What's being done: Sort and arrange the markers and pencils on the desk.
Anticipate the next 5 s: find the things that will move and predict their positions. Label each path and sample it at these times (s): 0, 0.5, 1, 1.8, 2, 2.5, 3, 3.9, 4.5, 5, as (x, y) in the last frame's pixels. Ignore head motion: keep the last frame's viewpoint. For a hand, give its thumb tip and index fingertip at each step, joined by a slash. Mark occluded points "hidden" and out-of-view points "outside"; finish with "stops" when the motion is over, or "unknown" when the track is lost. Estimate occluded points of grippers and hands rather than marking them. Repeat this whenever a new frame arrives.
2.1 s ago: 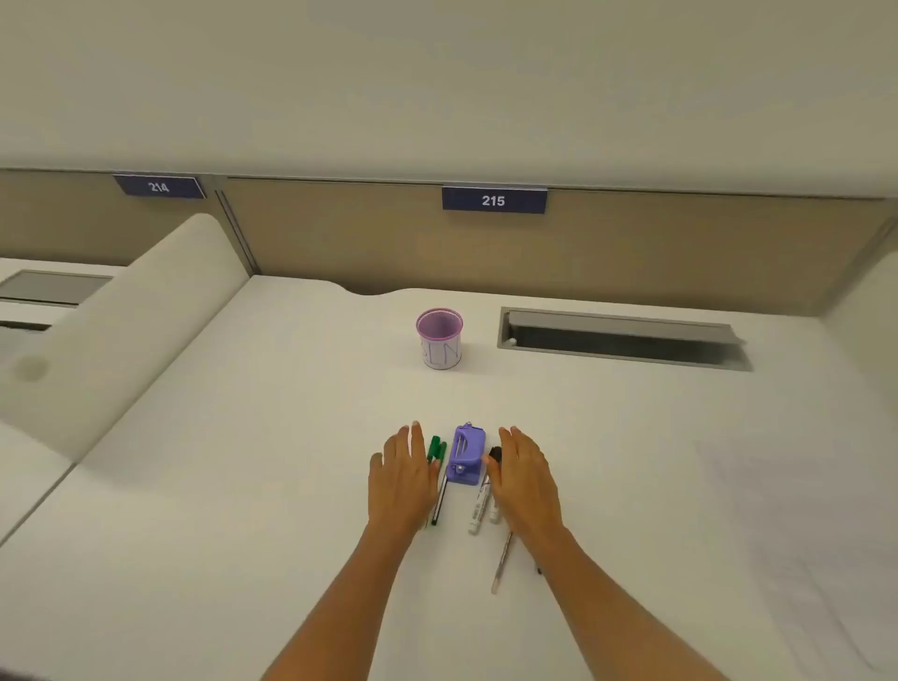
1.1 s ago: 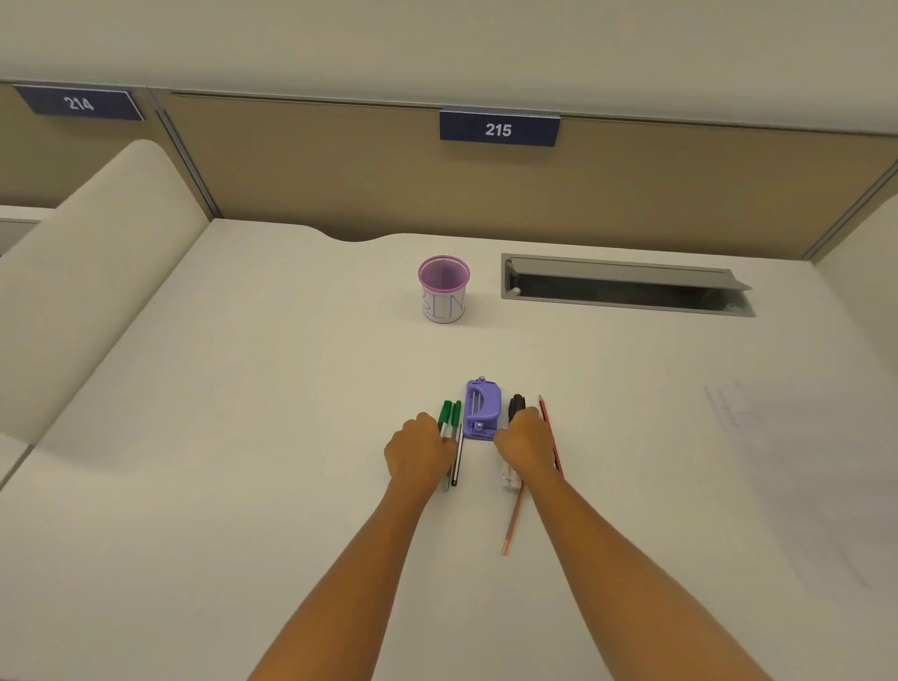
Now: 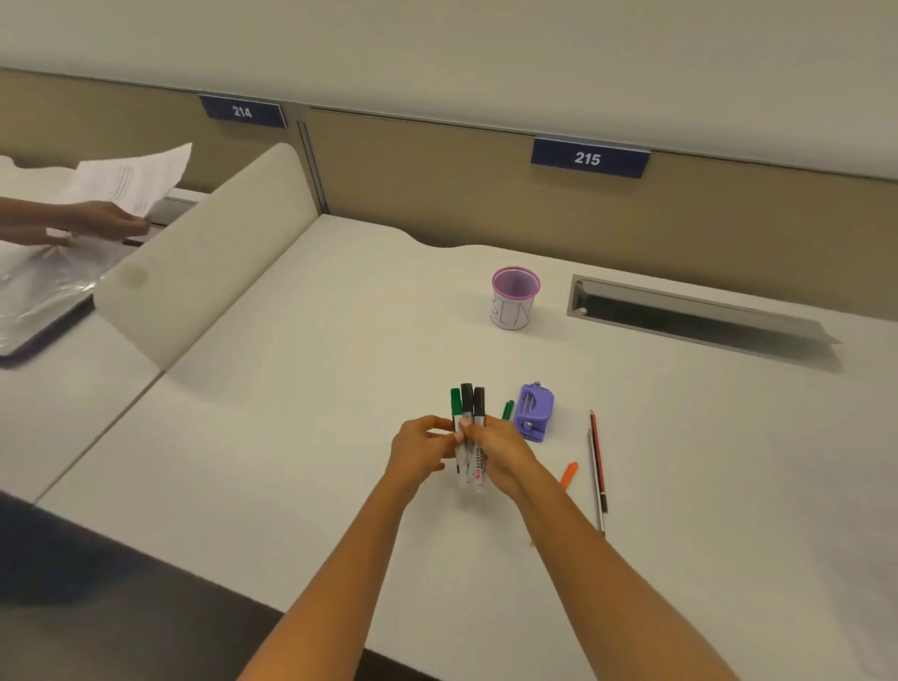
green-capped marker: (457, 425) (406, 427) (367, 382) (342, 388) (324, 386) (303, 384) (302, 385) (305, 375) stops
pair of black-capped markers: (473, 433) (415, 429) (374, 375) (349, 388) (334, 387) (316, 386) stops
green-capped pen: (508, 411) (508, 411) (508, 411) (508, 411) (508, 411) (508, 411) (508, 411) (508, 411) (508, 411) (485, 431)
orange-capped pen: (564, 484) (564, 484) (564, 484) (564, 484) (564, 484) (564, 484) (564, 484) (564, 484) (564, 484) (534, 478)
left hand: (459, 435)/(454, 431) (409, 431)/(405, 427) (378, 396)/(377, 386) (346, 389)/(349, 384) (331, 388)/(329, 387) (308, 386)/(308, 387) (307, 381)/(304, 368) (411, 383)/(408, 379) (506, 439)/(488, 435) (479, 448)/(474, 445)
right hand: (460, 423)/(452, 422) (409, 418)/(403, 417) (373, 390)/(374, 370) (349, 387)/(343, 387) (334, 389)/(334, 386) (318, 382)/(335, 379) (326, 377)/(330, 379) (439, 382)/(444, 379) (540, 484)/(565, 490) (535, 465)/(532, 472)

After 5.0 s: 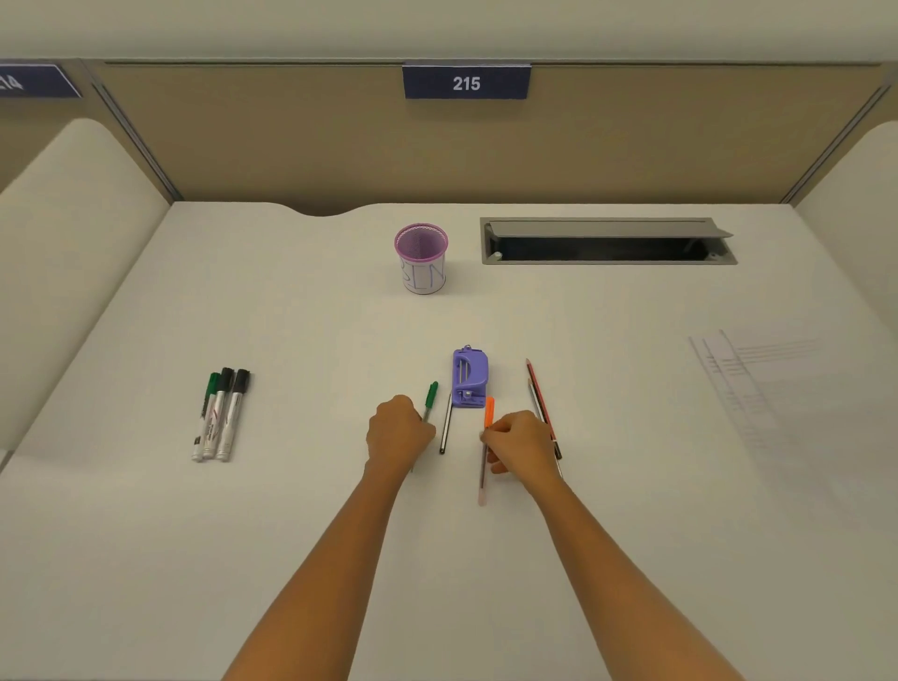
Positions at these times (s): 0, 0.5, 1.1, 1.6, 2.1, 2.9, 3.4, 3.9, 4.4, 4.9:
green-capped pen: (425, 414) (400, 429) (343, 430) (269, 411) (250, 412) (242, 410) stops
orange-capped pen: (485, 448) (407, 419) (349, 425) (268, 400) (254, 407) stops
short dark pencil: (446, 424) (446, 424) (446, 424) (446, 424) (446, 424) (446, 424) (446, 424) (446, 424) (454, 418) (499, 408)
pair of red and black pencils: (544, 411) (544, 411) (544, 411) (544, 411) (544, 411) (544, 411) (544, 411) (533, 418) (523, 423) (518, 416)
left hand: (423, 434)/(417, 431) (407, 440)/(399, 432) (339, 436)/(343, 423) (249, 419)/(265, 418) (196, 406)/(206, 396) (189, 402)/(196, 407) (202, 392)/(203, 378) (429, 414)/(414, 407) (448, 443)/(444, 445) (520, 435)/(515, 439)
right hand: (483, 435)/(483, 442) (407, 425)/(407, 419) (349, 429)/(347, 419) (271, 415)/(270, 413) (252, 403)/(258, 406) (257, 400)/(257, 407) (312, 400)/(311, 397) (500, 380)/(506, 375) (521, 426)/(529, 422) (515, 417)/(515, 423)

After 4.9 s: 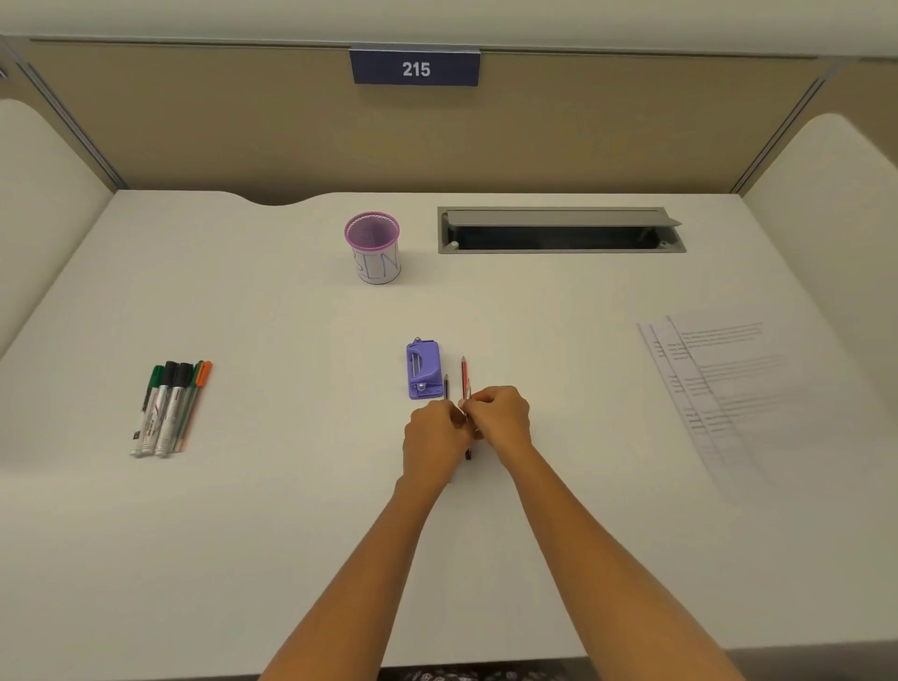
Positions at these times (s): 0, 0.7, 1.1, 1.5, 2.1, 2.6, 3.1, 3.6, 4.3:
short dark pencil: (448, 396) (464, 424) (469, 427) (458, 413) (438, 407) (356, 420) (256, 439) (222, 422) (213, 407)
pair of red and black pencils: (466, 403) (458, 416) (459, 417) (448, 405) (433, 400) (345, 398) (246, 414) (214, 398) (205, 395)
left hand: (466, 421)/(463, 425) (448, 423)/(454, 423) (446, 426)/(451, 415) (441, 403)/(438, 393) (421, 413)/(428, 400) (337, 407)/(335, 401) (228, 420)/(233, 417) (186, 421)/(200, 415) (177, 416)/(181, 406)
right hand: (463, 403)/(463, 410) (464, 413)/(471, 414) (455, 425)/(462, 422) (447, 409)/(444, 392) (435, 415)/(427, 403) (343, 415)/(354, 403) (240, 427)/(244, 430) (214, 418)/(216, 422) (210, 403)/(214, 406)

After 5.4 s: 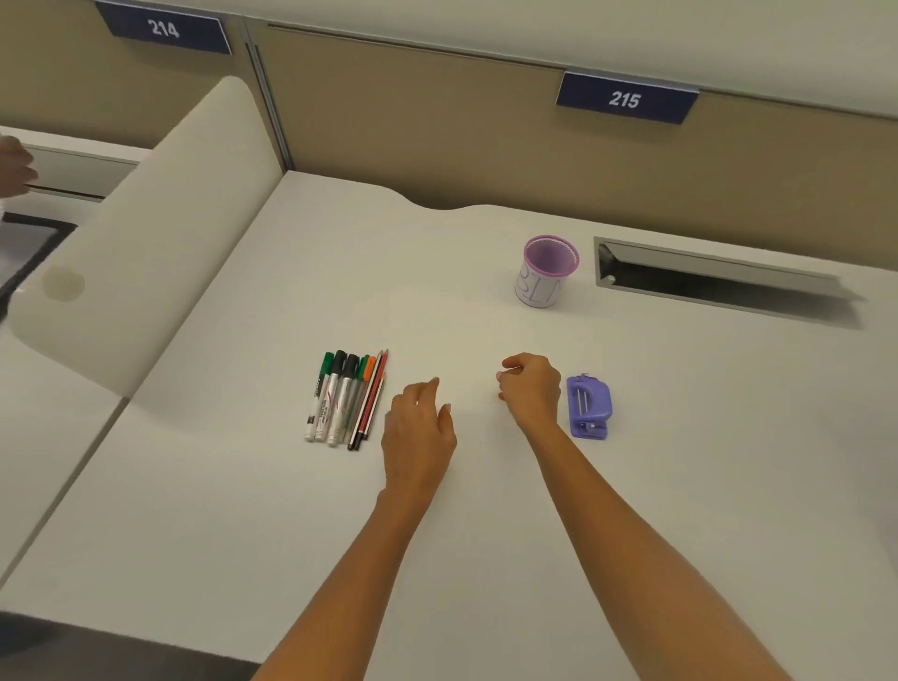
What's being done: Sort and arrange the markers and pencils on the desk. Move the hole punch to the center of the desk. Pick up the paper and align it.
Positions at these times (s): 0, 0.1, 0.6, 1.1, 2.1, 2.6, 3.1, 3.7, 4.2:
purple hole punch: (589, 406) (589, 406) (597, 421) (661, 417) (742, 331) (741, 322) (748, 318) stops
stack of printed paper sheets: outside outside outside outside outside outside outside outside (869, 545)
left hand: (444, 405)/(433, 378) (482, 419)/(468, 398) (619, 455)/(591, 450) (669, 424)/(645, 413) (720, 320)/(712, 320) (719, 321)/(710, 313) (732, 324)/(716, 306) (894, 491)/(841, 475) outside/(892, 475)
right hand: (510, 377)/(507, 365) (539, 371)/(534, 359) (608, 412)/(596, 386) (686, 415)/(683, 420) (779, 331)/(774, 339) (774, 320)/(770, 326) (826, 329)/(820, 327) outside outside

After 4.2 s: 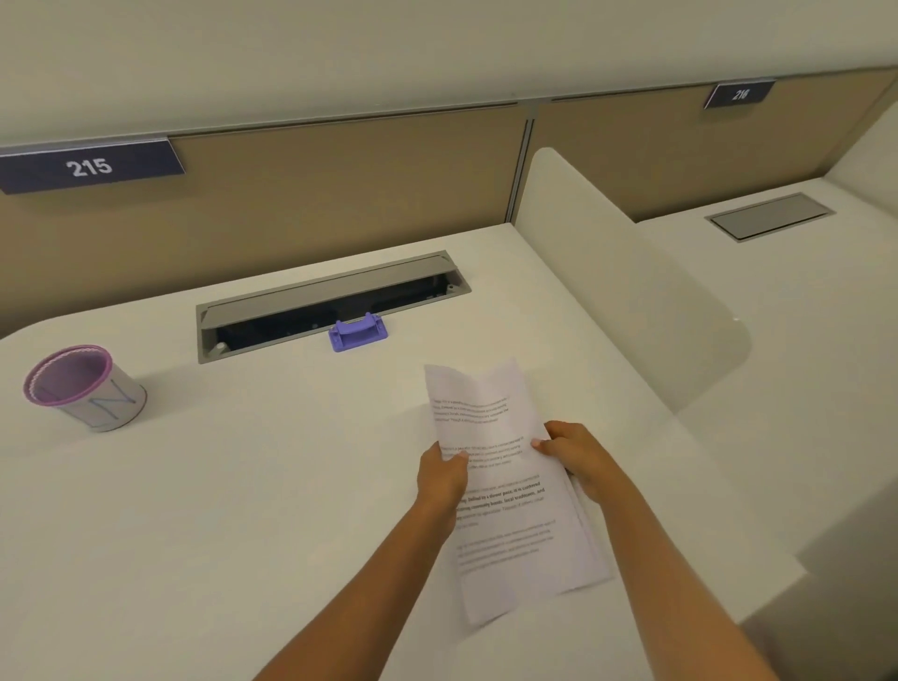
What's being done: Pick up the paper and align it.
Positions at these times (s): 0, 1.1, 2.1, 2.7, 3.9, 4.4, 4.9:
stack of printed paper sheets: (512, 491) (381, 398) (407, 454) (380, 367) (419, 386) (363, 344) (401, 367)
left hand: (465, 450)/(470, 438) (311, 441)/(332, 432) (290, 479)/(298, 456) (310, 453)/(318, 439) (330, 410)/(346, 387) (340, 429)/(340, 402) (241, 404)/(248, 374)
right hand: (533, 443)/(526, 441) (432, 441)/(427, 419) (481, 459)/(477, 438) (457, 417)/(450, 398) (467, 413)/(456, 390) (427, 419)/(426, 390) (495, 402)/(481, 382)

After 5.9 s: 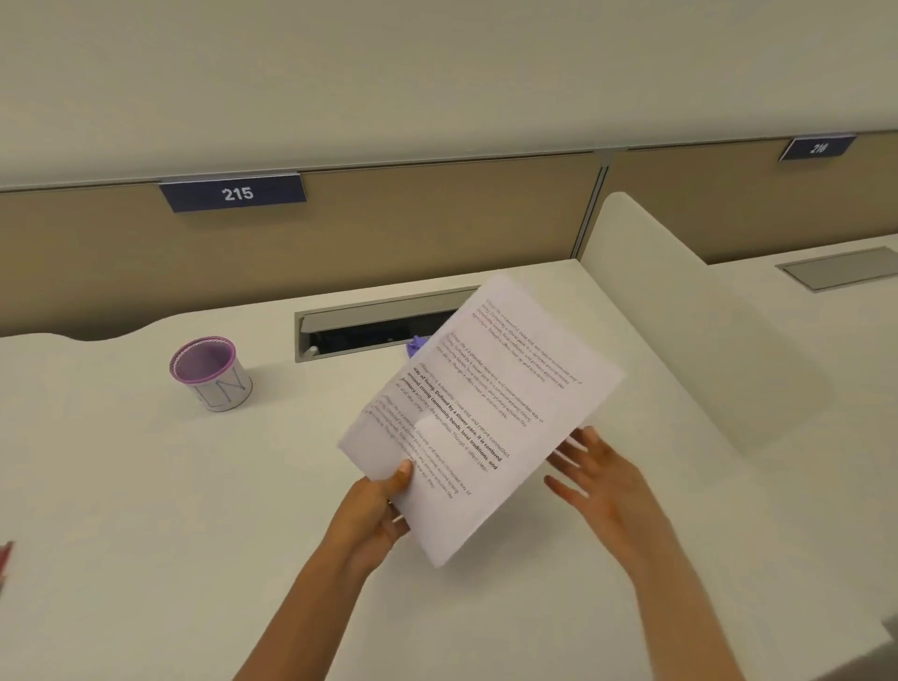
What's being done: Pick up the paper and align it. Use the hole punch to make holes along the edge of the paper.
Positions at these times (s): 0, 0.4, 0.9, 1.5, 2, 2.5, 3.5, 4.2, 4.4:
purple hole punch: (417, 345) (417, 345) (417, 345) (437, 376) (378, 510) (362, 539) stops
stack of printed paper sheets: (480, 414) (520, 453) (562, 464) (581, 456) (529, 492) (487, 537) (463, 517) (448, 528) (449, 527)
left hand: (415, 470)/(418, 460) (470, 513)/(467, 502) (432, 388)/(422, 377) (428, 399)/(445, 375) (377, 508)/(355, 483) (357, 532)/(347, 549) (346, 533)/(360, 530) (358, 538)/(370, 538) (361, 530)/(366, 532)
right hand: (575, 441)/(557, 431) (532, 485)/(531, 462) (574, 492)/(573, 470) (595, 485)/(591, 465) (552, 522)/(546, 500) (519, 549)/(511, 529) (502, 526)/(489, 506) (484, 539)/(473, 517) (481, 540)/(472, 520)

